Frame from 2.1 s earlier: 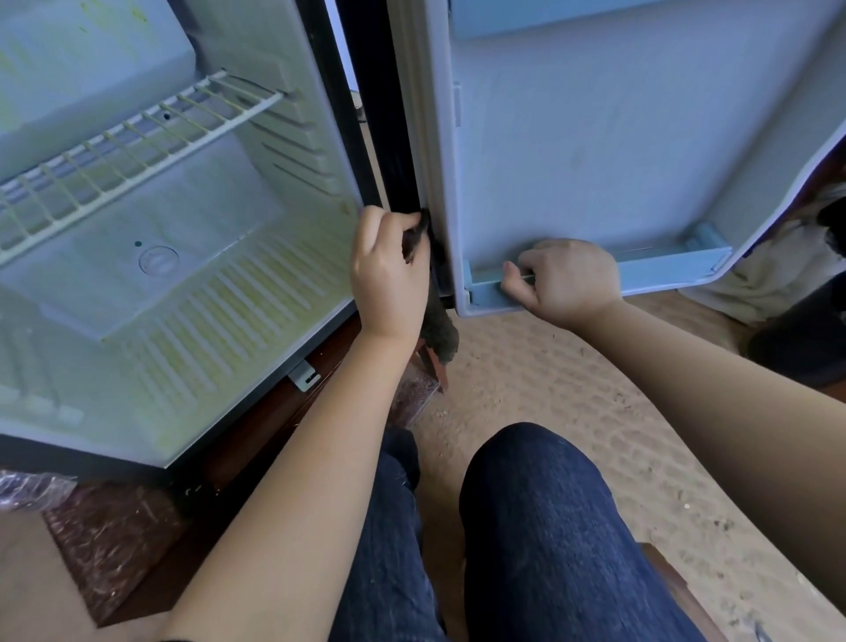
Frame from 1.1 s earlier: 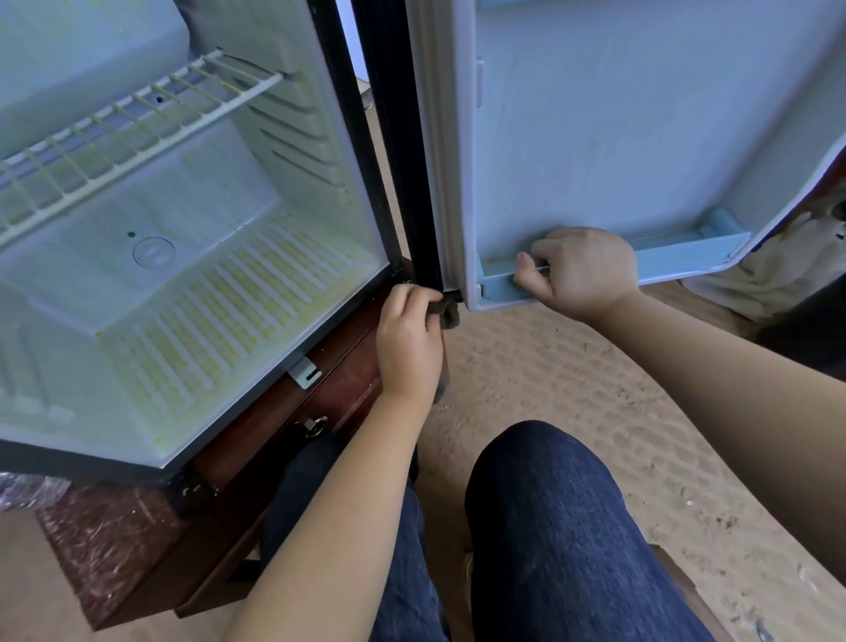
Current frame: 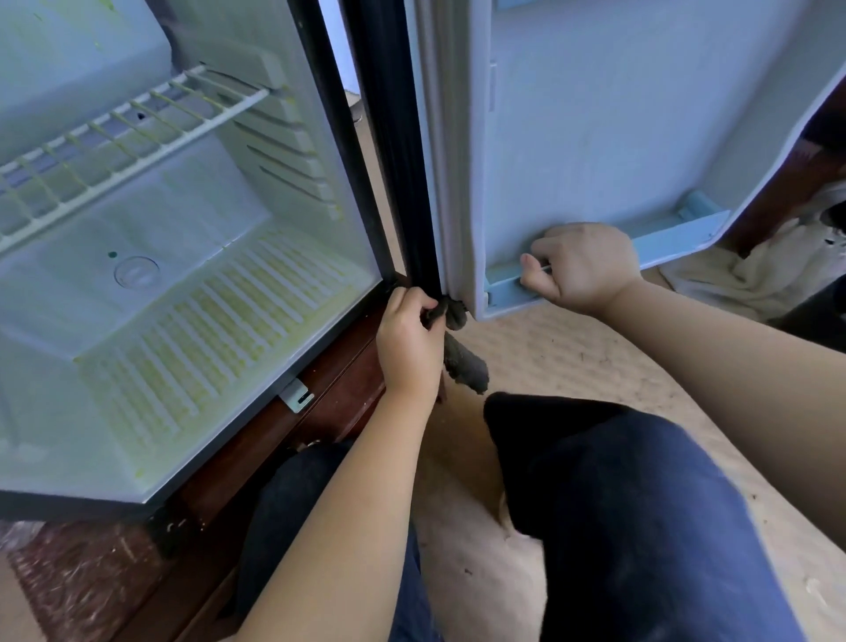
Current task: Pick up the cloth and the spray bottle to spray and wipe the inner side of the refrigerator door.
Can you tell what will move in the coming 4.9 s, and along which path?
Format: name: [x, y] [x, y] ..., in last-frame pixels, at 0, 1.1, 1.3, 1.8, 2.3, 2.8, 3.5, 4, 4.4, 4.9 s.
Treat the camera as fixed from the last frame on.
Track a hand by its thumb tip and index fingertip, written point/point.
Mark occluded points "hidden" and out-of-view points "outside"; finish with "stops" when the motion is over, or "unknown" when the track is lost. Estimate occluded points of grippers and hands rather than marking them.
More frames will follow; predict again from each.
dark gray cleaning cloth: [456, 351] [523, 345] [549, 328] [599, 255] [624, 208] [573, 217] [518, 250] [486, 285] [492, 277] [472, 315]
mini refrigerator door with blue shelves: [615, 73] [542, 71] [553, 75] [610, 98] [620, 94] [585, 75] [538, 66] [528, 58] [526, 55] [521, 58]
left hand: [437, 314]/[431, 313] [540, 301]/[532, 289] [557, 253]/[552, 227] [608, 204]/[603, 214] [602, 202]/[606, 217] [587, 184]/[577, 196] [573, 168]/[562, 179] [571, 164]/[572, 175] stops
right hand: [527, 255]/[556, 274] [525, 362]/[541, 352] [545, 343]/[551, 336] [602, 265]/[613, 255] [620, 221]/[634, 198] [575, 225]/[581, 194] [523, 255]/[515, 239] [481, 282]/[479, 268] [488, 276]/[487, 258] [485, 297]/[484, 278]

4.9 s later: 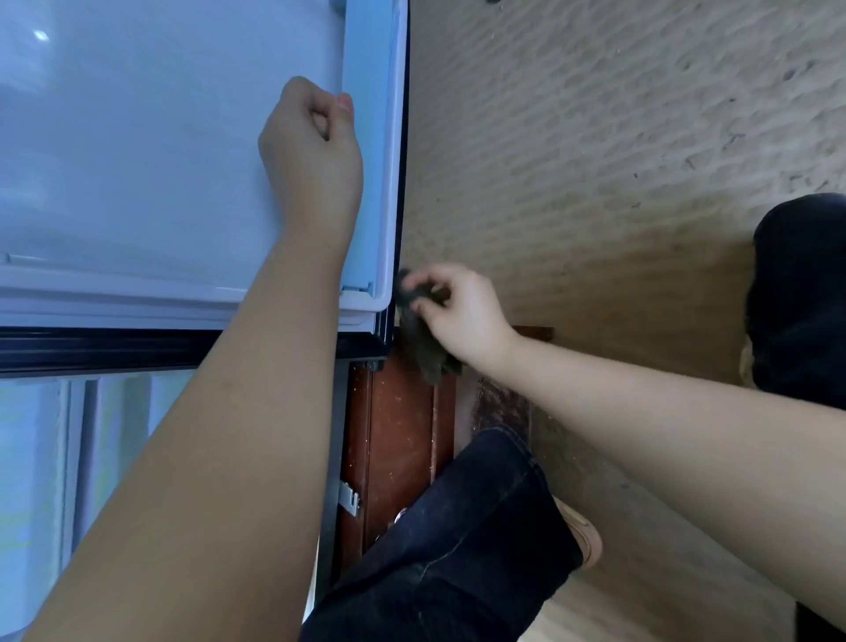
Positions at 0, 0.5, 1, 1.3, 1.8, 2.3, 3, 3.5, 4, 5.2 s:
dark gray cleaning cloth: [420, 331] [424, 235] [450, 174] [507, 38] [411, 278] [415, 287] [539, 227] [478, 218] [373, 392] [391, 424]
mini refrigerator door with blue shelves: [119, 126] [132, 73] [155, 21] [172, 15] [124, 49] [100, 58] outside outside outside outside
left hand: [333, 97]/[332, 123] [352, 100]/[352, 130] [373, 116]/[378, 142] [385, 140]/[390, 167] [354, 109]/[357, 132] [357, 109]/[359, 136] [406, 151]/[404, 182] [361, 275]/[393, 287] outside outside
right hand: [421, 299]/[403, 283] [422, 234]/[405, 207] [447, 177]/[428, 152] [502, 39]/outside [413, 286]/[395, 272] [411, 298]/[392, 282] [532, 173]/[503, 139] [514, 234]/[436, 161] [375, 387]/[333, 352] [412, 432]/[379, 410]

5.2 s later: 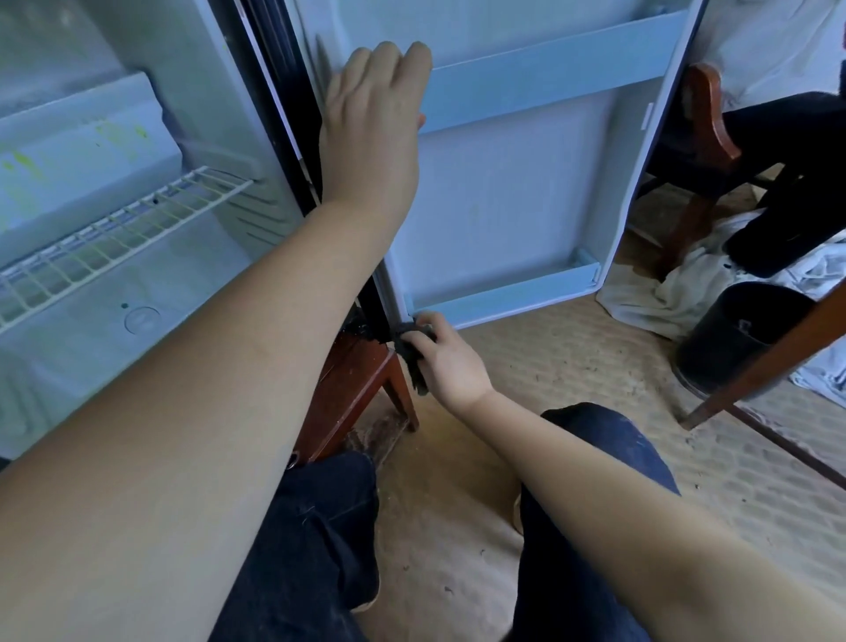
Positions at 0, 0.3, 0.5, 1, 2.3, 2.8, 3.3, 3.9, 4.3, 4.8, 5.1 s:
dark gray cleaning cloth: [411, 352] [524, 328] [545, 322] [431, 345] [479, 320] [446, 325] [514, 317] outside [456, 98] [432, 101] outside
left hand: [391, 126]/[403, 80] [390, 120]/[403, 80] [392, 119]/[406, 79] [388, 122]/[399, 83] [385, 129]/[396, 85] [383, 132]/[395, 89] [380, 133]/[390, 92] [380, 139]/[392, 98] [364, 134]/[387, 93] outside outside
right hand: [421, 362]/[409, 342] [537, 337]/[527, 313] [557, 329]/[554, 301] [457, 361]/[429, 327] [496, 330]/[480, 294] [456, 330]/[454, 300] [530, 327]/[522, 299] [679, 25]/outside [471, 151]/[475, 87] [450, 136]/[426, 59] [559, 13]/outside

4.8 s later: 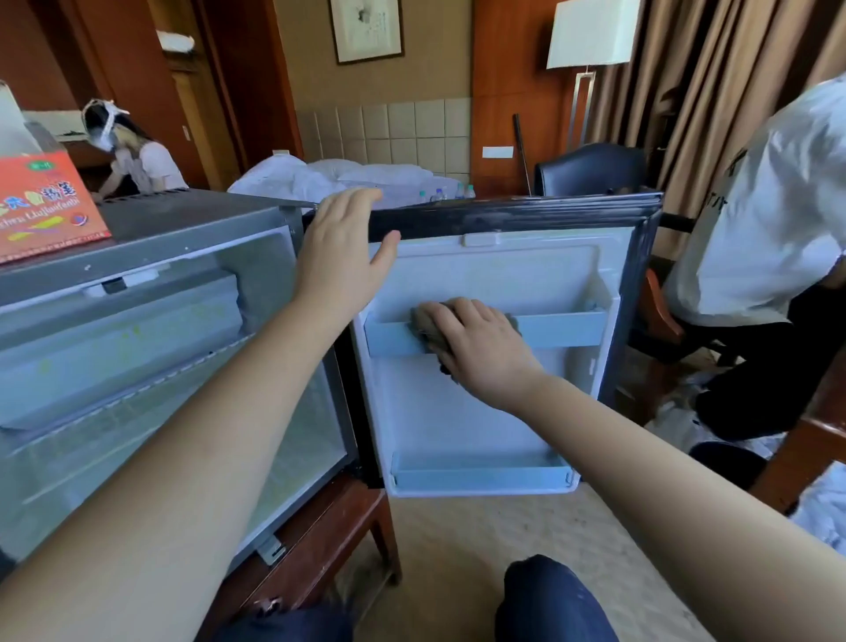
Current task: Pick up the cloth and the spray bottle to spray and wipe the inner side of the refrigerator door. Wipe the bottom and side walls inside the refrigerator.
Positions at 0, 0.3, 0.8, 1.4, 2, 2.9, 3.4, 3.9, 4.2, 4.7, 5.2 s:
dark gray cleaning cloth: [431, 330] [496, 284] [463, 245] [409, 254] [416, 254] [583, 252] [652, 252] [650, 258] [492, 338] [380, 382] [252, 468]
mini refrigerator door with blue shelves: [486, 347] [479, 345] [471, 340] [469, 341] [469, 339] [480, 352] [477, 356] [482, 358] [283, 439] stops
left hand: [388, 230]/[373, 197] [399, 206]/[389, 203] [389, 208]/[392, 203] [380, 207]/[394, 199] [381, 213]/[394, 197] [464, 227]/[436, 211] [468, 228]/[435, 211] [440, 240]/[433, 201] [406, 295]/[410, 234] [213, 515]/[221, 519] [195, 523]/[195, 498]
right hand: [442, 351]/[428, 306] [506, 300]/[492, 247] [484, 254]/[474, 233] [420, 260]/[409, 247] [431, 262]/[420, 245] [610, 273]/[584, 240] [672, 267]/[665, 232] [660, 282]/[659, 235] [529, 361]/[500, 323] [410, 401]/[383, 372] [259, 459]/[260, 449]

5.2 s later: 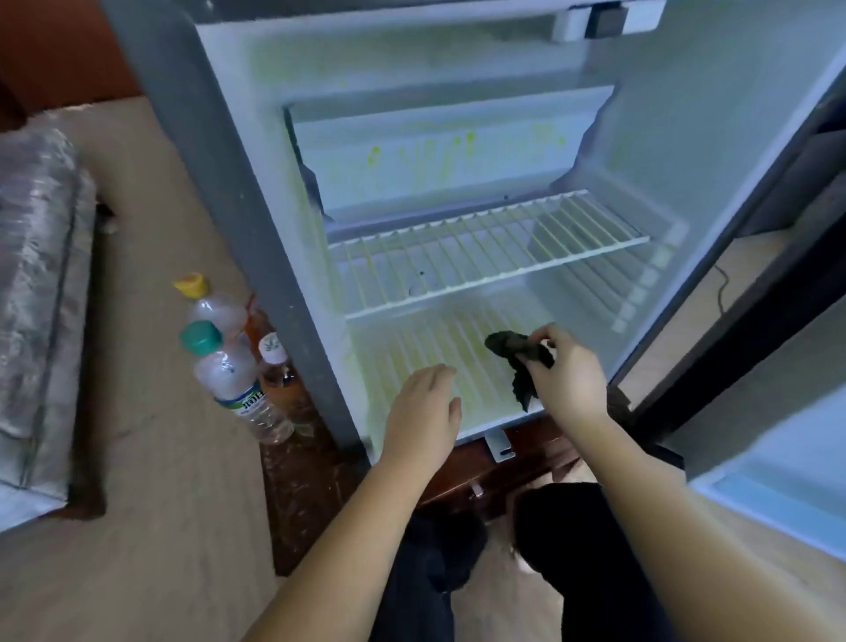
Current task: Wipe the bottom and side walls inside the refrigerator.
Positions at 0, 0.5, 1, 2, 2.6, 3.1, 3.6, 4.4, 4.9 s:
dark gray cleaning cloth: [518, 360] [518, 354] [496, 370] [525, 323] [525, 322] [512, 303] [565, 371] [546, 346] [541, 343]
left hand: [454, 393]/[454, 363] [414, 338]/[425, 289] [416, 328]/[422, 276] [414, 324]/[424, 276] [416, 325]/[425, 277] [421, 321]/[427, 279] [413, 325]/[427, 277] [386, 353]/[393, 312] [338, 336]/[253, 302]
right hand: [530, 355]/[533, 343] [538, 349]/[538, 338] [506, 394]/[508, 380] [537, 333]/[534, 317] [528, 330]/[526, 310] [516, 313]/[507, 297] [568, 398]/[553, 377] [533, 363]/[525, 340] [532, 362]/[521, 341]

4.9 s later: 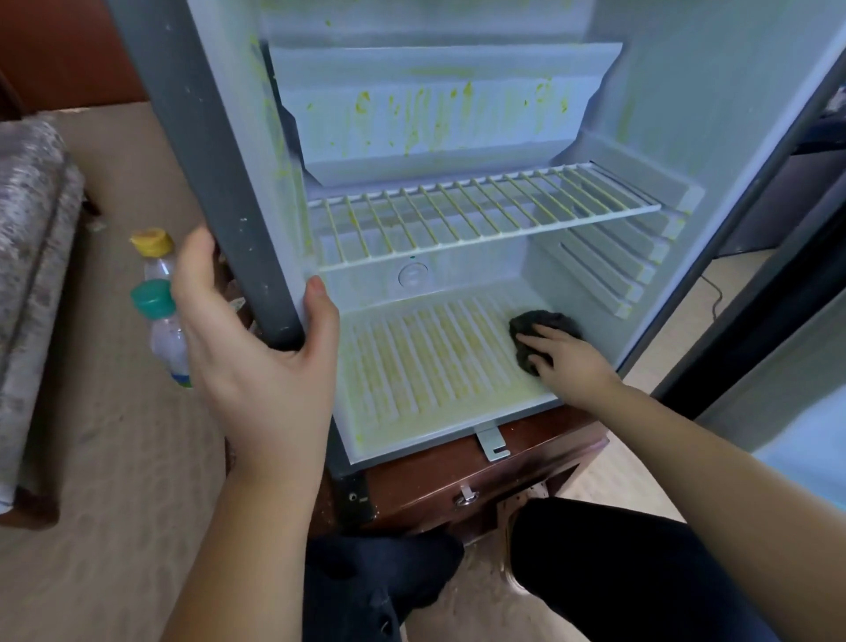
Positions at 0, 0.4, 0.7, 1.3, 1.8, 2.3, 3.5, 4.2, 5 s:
dark gray cleaning cloth: [539, 335] [493, 292] [524, 353] [492, 307] [516, 344] [547, 333] [502, 369] [456, 294] [489, 393]
left hand: [309, 281]/[204, 223] [308, 282]/[214, 244] [308, 280]/[214, 241] [318, 282]/[223, 230] [319, 284]/[219, 236] [319, 300]/[222, 249] [313, 299]/[233, 257] [317, 297]/[234, 254] [311, 301]/[233, 258]
right hand: [530, 354]/[518, 332] [496, 307]/[477, 288] [527, 376]/[499, 355] [492, 325]/[470, 306] [500, 369]/[491, 344] [540, 355]/[536, 324] [518, 398]/[478, 362] [447, 311]/[446, 294] [481, 428]/[462, 388]

